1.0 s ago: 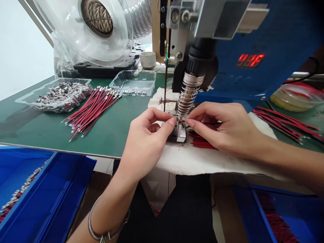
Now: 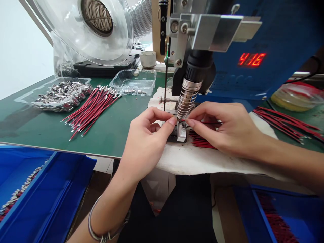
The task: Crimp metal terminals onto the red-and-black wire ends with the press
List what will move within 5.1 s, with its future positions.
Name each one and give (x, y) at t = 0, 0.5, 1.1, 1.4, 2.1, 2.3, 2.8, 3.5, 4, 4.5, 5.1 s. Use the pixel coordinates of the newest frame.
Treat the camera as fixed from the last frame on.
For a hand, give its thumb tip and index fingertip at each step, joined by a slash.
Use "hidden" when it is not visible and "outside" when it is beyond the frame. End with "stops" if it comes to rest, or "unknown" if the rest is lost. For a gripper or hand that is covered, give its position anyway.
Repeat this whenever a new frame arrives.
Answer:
left hand: (180, 120)/(172, 123) (179, 118)/(173, 123) (180, 116)/(173, 124) (180, 117)/(174, 124) (183, 110)/(168, 124) (174, 105)/(164, 132) (171, 107)/(165, 134) (172, 107)/(166, 135) (173, 108)/(165, 136) (178, 108)/(166, 138) (174, 109)/(166, 138)
right hand: (186, 121)/(187, 127) (186, 120)/(188, 127) (187, 120)/(185, 125) (189, 120)/(183, 125) (192, 121)/(185, 127) (193, 121)/(186, 128) (193, 120)/(187, 128) (193, 120)/(188, 129) (192, 122)/(187, 128) stops

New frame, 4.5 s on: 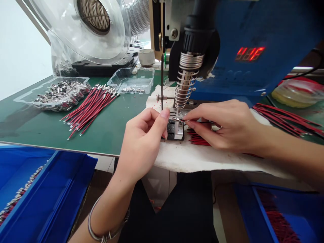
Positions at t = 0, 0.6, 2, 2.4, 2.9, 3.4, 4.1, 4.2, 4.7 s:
red-and-black wire: (201, 122) (201, 123) (199, 123) (201, 122) (200, 120) (200, 121) (201, 121) (202, 121) (209, 135)
right hand: (189, 119)/(184, 128) (188, 122)/(182, 128) (188, 121)/(185, 129) (188, 120)/(184, 128) (190, 119)/(186, 127) (189, 118)/(187, 126) (189, 115)/(185, 126) (190, 115)/(186, 127) (191, 130)/(196, 138)

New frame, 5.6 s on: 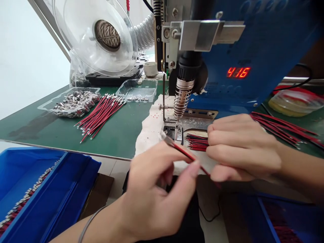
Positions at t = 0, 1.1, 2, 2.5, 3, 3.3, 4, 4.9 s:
red-and-black wire: (186, 154) (95, 120) hidden hidden hidden hidden hidden hidden
red-and-black wire: hidden hidden hidden hidden hidden hidden (211, 138) (202, 125)
small metal terminal: hidden hidden hidden (104, 101) (125, 122) (151, 146) (162, 139) (173, 126)
left hand: (192, 161)/(195, 170) (105, 103)/(90, 113) (88, 103)/(74, 103) (103, 102)/(101, 103) unknown
right hand: (204, 176)/(215, 166) (199, 140)/(209, 140) (195, 138)/(203, 142) (194, 131)/(197, 139) (189, 125)/(189, 130) (188, 123)/(188, 130) (184, 132)/(203, 137) (177, 129)/(192, 133)

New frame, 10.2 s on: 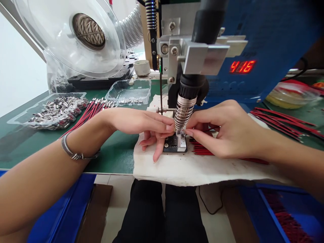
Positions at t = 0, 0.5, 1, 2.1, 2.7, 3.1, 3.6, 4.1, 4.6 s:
left hand: (178, 139)/(160, 135) (179, 139)/(161, 135) (185, 141)/(160, 137) (185, 147)/(159, 143) (192, 143)/(162, 148) (190, 142)/(165, 149) (185, 144)/(166, 150) (187, 145)/(166, 151) (192, 143)/(167, 150)

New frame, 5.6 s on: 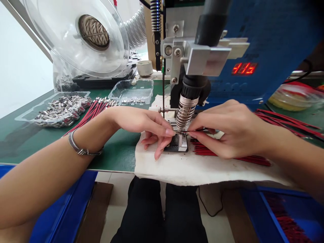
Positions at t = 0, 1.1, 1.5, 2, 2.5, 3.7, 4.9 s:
red-and-black wire: (204, 132) (202, 131) (224, 161) (208, 158) (96, 130) hidden hidden
small metal terminal: (178, 133) (177, 133) (193, 151) (172, 139) (99, 93) hidden hidden
left hand: (189, 147)/(157, 151) (171, 114)/(147, 117) (175, 147)/(175, 160) (221, 166)/(221, 188) (104, 124)/(94, 137) (137, 131)/(119, 148) (59, 118)/(56, 118)
right hand: (191, 130)/(195, 140) (189, 127)/(190, 135) (201, 157)/(213, 168) (210, 160)/(211, 161) (197, 136)/(214, 140) (203, 140)/(213, 143) (198, 132)/(208, 140)

